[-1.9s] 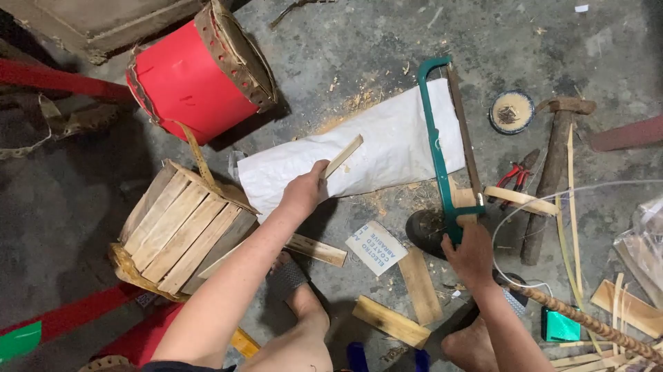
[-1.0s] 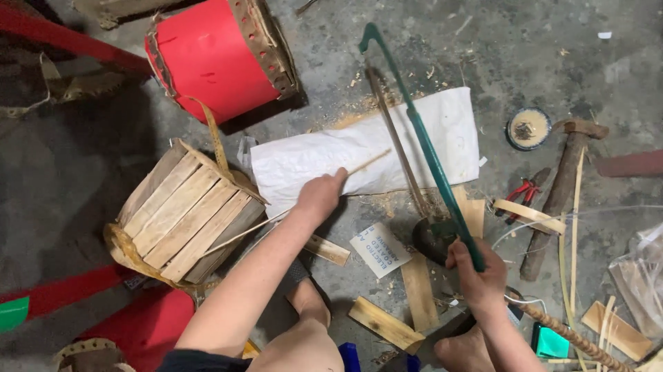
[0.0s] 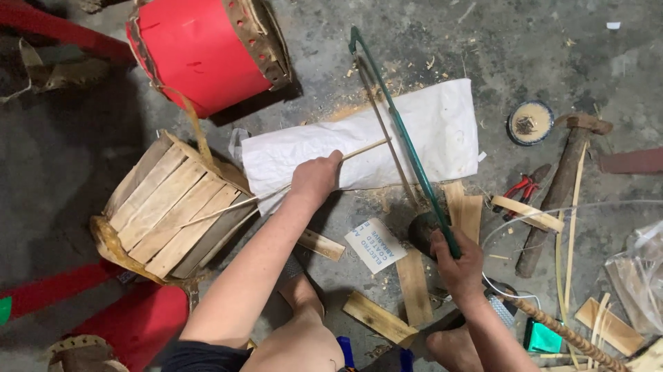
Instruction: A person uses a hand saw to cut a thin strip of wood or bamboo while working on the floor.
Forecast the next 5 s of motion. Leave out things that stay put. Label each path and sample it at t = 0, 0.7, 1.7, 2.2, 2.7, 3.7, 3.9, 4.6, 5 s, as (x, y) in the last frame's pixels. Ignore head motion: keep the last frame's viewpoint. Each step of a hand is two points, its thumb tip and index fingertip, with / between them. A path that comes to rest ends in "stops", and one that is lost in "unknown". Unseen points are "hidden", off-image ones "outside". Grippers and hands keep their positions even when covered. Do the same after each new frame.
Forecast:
green hacksaw: (402, 143) (392, 121) (421, 140) (395, 151) (399, 154) (397, 158) (394, 160) (438, 144) (389, 144)
long split bamboo strip: (286, 186) (291, 187) (276, 209) (277, 191) (290, 210) (305, 218) (305, 218) (284, 207) (284, 187)
unpainted wooden stave drum body: (179, 210) (179, 210) (179, 210) (179, 210) (179, 210) (140, 177) stops
left hand: (330, 169)/(335, 169) (331, 171)/(337, 166) (342, 172)/(342, 146) (334, 173)/(344, 156) (355, 177)/(355, 157) (197, 197)/(180, 158) (295, 222)/(300, 206) (340, 187)/(351, 175) (328, 169)/(339, 157)
right hand: (441, 227)/(434, 245) (421, 207)/(421, 226) (451, 238)/(439, 251) (431, 240)/(421, 255) (436, 249)/(429, 252) (426, 251)/(424, 260) (425, 251)/(420, 261) (466, 243)/(447, 253) (422, 231)/(413, 231)

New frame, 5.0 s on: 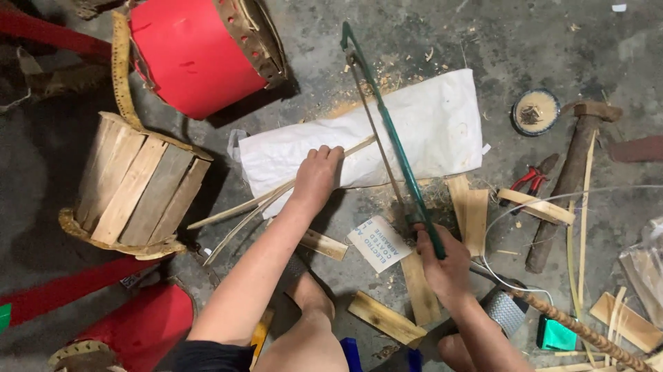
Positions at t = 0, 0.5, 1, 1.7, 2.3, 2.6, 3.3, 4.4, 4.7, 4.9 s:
green hacksaw: (390, 139) (378, 140) (385, 141) (369, 159) (374, 154) (372, 136) (385, 138) (389, 150) (376, 114) (392, 154)
left hand: (329, 167)/(340, 155) (343, 167)/(354, 151) (351, 158)/(358, 154) (365, 145)/(362, 153) (349, 151)/(349, 153) (348, 153)/(350, 151) (353, 152)/(358, 148) stops
right hand: (427, 228)/(417, 229) (416, 234)/(412, 228) (423, 229)/(419, 223) (401, 252)/(402, 255) (404, 250)/(403, 247) (399, 225)/(399, 223) (411, 227)/(409, 229) (418, 239)/(414, 250) (400, 199)/(399, 209) (420, 246)/(417, 259)

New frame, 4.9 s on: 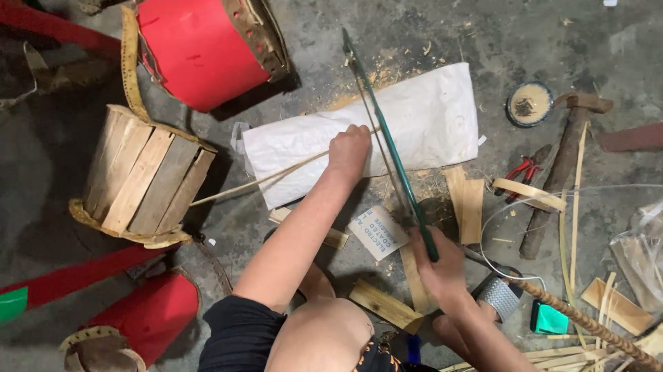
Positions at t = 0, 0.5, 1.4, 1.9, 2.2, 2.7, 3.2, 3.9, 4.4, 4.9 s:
green hacksaw: (387, 145) (386, 145) (378, 124) (367, 102) (372, 109) (370, 99) (377, 119) (375, 120) (388, 145) (396, 155)
long split bamboo strip: (286, 170) (286, 174) (288, 177) (287, 175) (297, 158) (286, 176) (285, 186) (283, 182) (286, 184) (285, 187)
left hand: (352, 146)/(357, 141) (351, 145)/(357, 140) (352, 141)/(356, 140) (351, 141)/(356, 140) (357, 140)/(361, 143) (353, 139)/(358, 141) (356, 150)/(360, 149) (349, 154)/(356, 150) (349, 155)/(355, 149) (350, 161)/(357, 148)
right hand: (414, 231)/(412, 245) (413, 231)/(414, 234) (396, 204)/(405, 212) (390, 178)/(393, 183) (393, 194)/(403, 210) (399, 177)/(401, 189) (411, 194)/(408, 208) (397, 200)/(399, 209) (421, 225)/(418, 230) (429, 237)/(428, 244)

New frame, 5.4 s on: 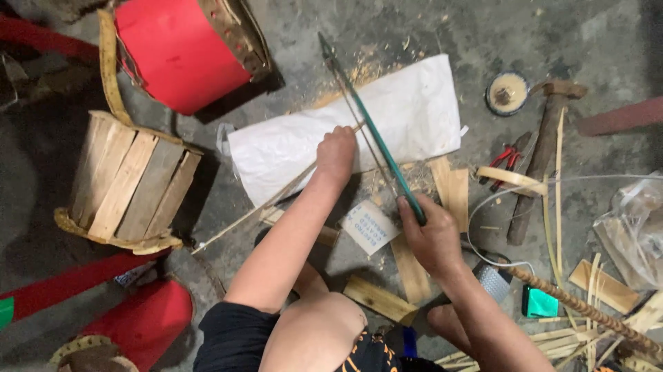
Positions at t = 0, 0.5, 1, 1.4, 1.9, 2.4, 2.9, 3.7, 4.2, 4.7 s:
green hacksaw: (370, 129) (372, 135) (387, 149) (367, 116) (365, 114) (373, 129) (373, 125) (356, 95) (357, 98) (362, 106)
long split bamboo strip: (280, 192) (277, 190) (277, 196) (271, 182) (274, 180) stops
left hand: (338, 153)/(343, 141) (336, 148)/(342, 141) (341, 149)/(331, 146) (335, 140)/(323, 150) (336, 139)/(325, 148) stops
right hand: (402, 201)/(401, 209) (400, 209)/(402, 210) (427, 234)/(420, 236) (407, 201)/(399, 200) (407, 197)/(399, 196) (413, 215)/(406, 212) (411, 209)/(408, 206) (385, 178)/(389, 183) (384, 185)/(390, 188) (390, 195)/(399, 211)

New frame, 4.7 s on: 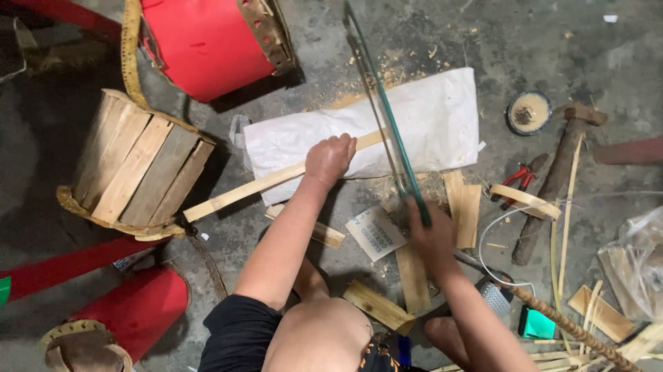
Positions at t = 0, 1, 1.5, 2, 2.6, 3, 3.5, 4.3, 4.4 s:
green hacksaw: (384, 112) (395, 146) (390, 124) (385, 130) (377, 133) (376, 130) (366, 102) (364, 95) (371, 118)
long split bamboo strip: (287, 175) (286, 173) (286, 173) (264, 169) (274, 182) (276, 177) (275, 175) (283, 176) (282, 177)
left hand: (356, 142)/(343, 149) (356, 143)/(343, 149) (355, 142)/(342, 148) (333, 149)/(336, 147) (342, 139)/(336, 150) (346, 133)/(341, 145) (343, 135)/(336, 144) (339, 133)/(332, 107) (339, 133)/(332, 106)
right hand: (405, 204)/(411, 221) (417, 234)/(418, 242) (418, 212)/(409, 214) (404, 209)/(400, 209) (399, 209)/(391, 212) (404, 212)/(395, 218) (390, 187)/(384, 188) (382, 180)/(380, 191) (392, 211)/(394, 223)

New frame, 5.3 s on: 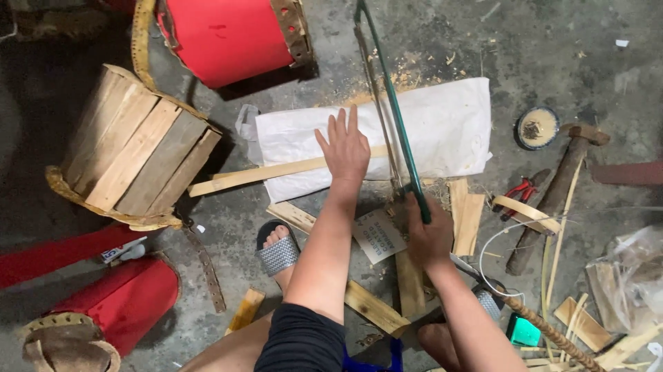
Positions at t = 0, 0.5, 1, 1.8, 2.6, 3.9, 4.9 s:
green hacksaw: (392, 109) (391, 112) (389, 114) (383, 90) (395, 140) (395, 149) (389, 135)
right hand: (406, 195)/(408, 215) (414, 205)/(410, 219) (413, 207)/(410, 221) (401, 176)/(399, 189) (414, 233)/(415, 233) (419, 240)/(416, 253) (413, 219)/(409, 232)

